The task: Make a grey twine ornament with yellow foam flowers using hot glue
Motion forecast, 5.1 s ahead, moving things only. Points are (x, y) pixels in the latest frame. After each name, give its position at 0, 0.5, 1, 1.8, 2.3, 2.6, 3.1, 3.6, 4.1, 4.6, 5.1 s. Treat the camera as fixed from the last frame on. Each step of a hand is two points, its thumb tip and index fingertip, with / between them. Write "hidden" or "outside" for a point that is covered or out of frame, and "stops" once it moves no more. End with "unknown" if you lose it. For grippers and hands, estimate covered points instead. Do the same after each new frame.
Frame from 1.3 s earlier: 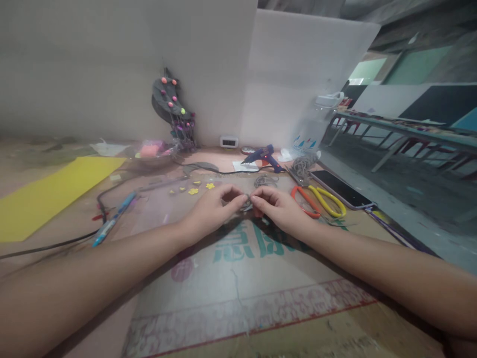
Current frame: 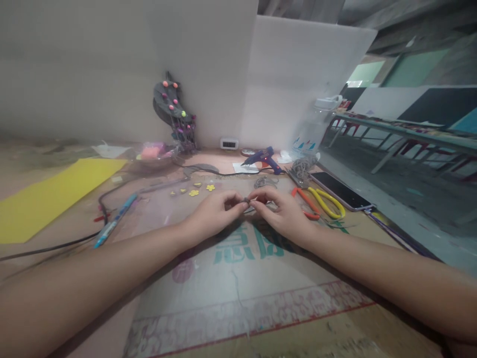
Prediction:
blue hot glue gun: (263, 157) (263, 157) (262, 155) (288, 160) (283, 194) (280, 194) (278, 195) (278, 195) (279, 196) (278, 196) (268, 174)
small twine and yellow foam flower piece: (247, 203) (246, 200) (245, 196) (241, 191) stops
left hand: (249, 204)/(247, 212) (247, 201)/(243, 211) (245, 196)/(241, 212) (240, 192)/(238, 204) (236, 192)/(237, 202) stops
right hand: (254, 202)/(250, 200) (278, 168)/(281, 154) (264, 169)/(264, 162) (277, 173)/(275, 174) (271, 203)/(270, 204) (269, 204)/(276, 207) stops

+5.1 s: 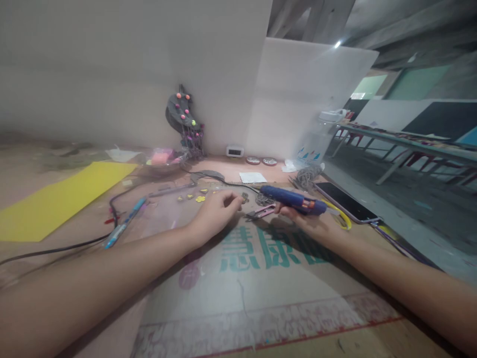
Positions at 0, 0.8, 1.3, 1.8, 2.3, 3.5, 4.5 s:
blue hot glue gun: (274, 183) (265, 165) stops
pink thread snips: (262, 212) (262, 212) (260, 214) (273, 210) (272, 196) (268, 200) (274, 205)
small twine and yellow foam flower piece: (244, 198) (248, 200) (247, 200) (247, 200) (248, 203) (249, 205) (254, 209)
left hand: (241, 199)/(242, 209) (244, 202)/(243, 213) (243, 201)/(242, 213) (244, 201)/(243, 211) (245, 204)/(242, 215) (246, 205)/(244, 216) (255, 213)/(250, 224)

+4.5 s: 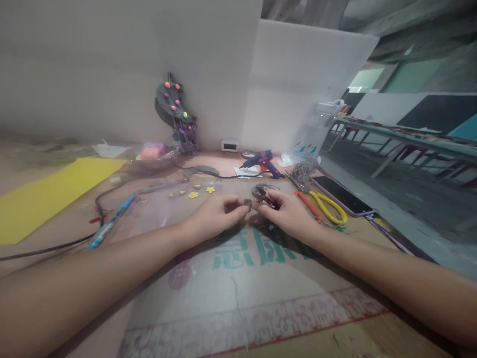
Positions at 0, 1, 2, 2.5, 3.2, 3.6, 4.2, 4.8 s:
left hand: (249, 208)/(245, 219) (247, 201)/(246, 209) (248, 205)/(248, 213) stops

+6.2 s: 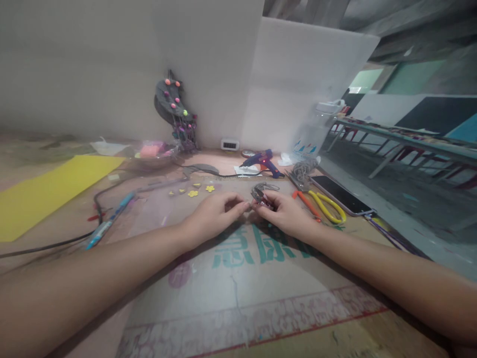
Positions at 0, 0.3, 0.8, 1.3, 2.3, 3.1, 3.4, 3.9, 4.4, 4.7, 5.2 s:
right hand: (251, 204)/(264, 211) (251, 205)/(265, 211) (251, 207)/(266, 212) (251, 213)/(263, 217) (258, 200)/(254, 188) (253, 209)/(250, 213) (253, 211)/(252, 215) (248, 203)/(248, 204) (249, 202)/(249, 207) (251, 197)/(252, 208) (251, 203)/(250, 203)

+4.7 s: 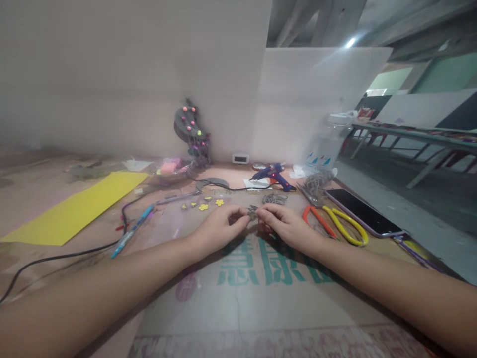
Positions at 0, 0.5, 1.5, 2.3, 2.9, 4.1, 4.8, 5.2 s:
small twine and yellow foam flower piece: (252, 215) (252, 217) (254, 217) (252, 217) (251, 215) (252, 216) (258, 229) (258, 228)
small bundle of grey twine: (274, 200) (274, 200) (274, 200) (274, 200) (274, 200) (307, 183) hidden hidden
left hand: (250, 218)/(247, 228) (251, 213)/(249, 229) (253, 219)/(252, 226) (249, 219)/(247, 226) (248, 219)/(246, 223) (249, 220)/(246, 226) (252, 231)/(254, 234) (253, 229)/(254, 235)
right hand: (257, 213)/(259, 225) (257, 219)/(257, 219) (258, 215)/(257, 220) (259, 212)/(257, 217) (283, 195)/(277, 190) (305, 163)/(300, 155) (261, 220)/(251, 218) (263, 221)/(252, 217)

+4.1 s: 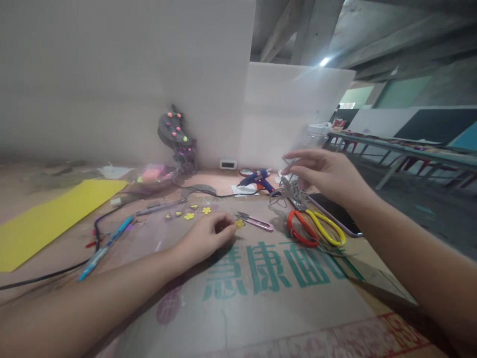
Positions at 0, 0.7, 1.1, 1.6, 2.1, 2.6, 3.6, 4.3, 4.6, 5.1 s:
small twine and yellow foam flower piece: (239, 224) (245, 237) (245, 236) (238, 218) (235, 219) hidden hidden hidden hidden hidden
small bundle of grey twine: (289, 190) hidden hidden (283, 204) (293, 198) (260, 212) (282, 203) (282, 202) (282, 202) (286, 198)
left hand: (236, 228)/(233, 234) (239, 239)/(241, 242) (240, 237)/(241, 243) (233, 221)/(232, 226) (231, 222)/(230, 226) (238, 226)/(240, 212) (225, 209)/(228, 225) (225, 209)/(231, 224) (235, 222)/(239, 236) (234, 221)/(233, 230)
right hand: (287, 171)/(282, 163) (248, 227)/(238, 225) (250, 228)/(239, 224) (281, 202)/(276, 204) (286, 191)/(287, 196) (260, 202)/(258, 203) (273, 186)/(275, 191) (281, 182)/(278, 177) (248, 225)/(235, 203) (260, 196)/(261, 204)

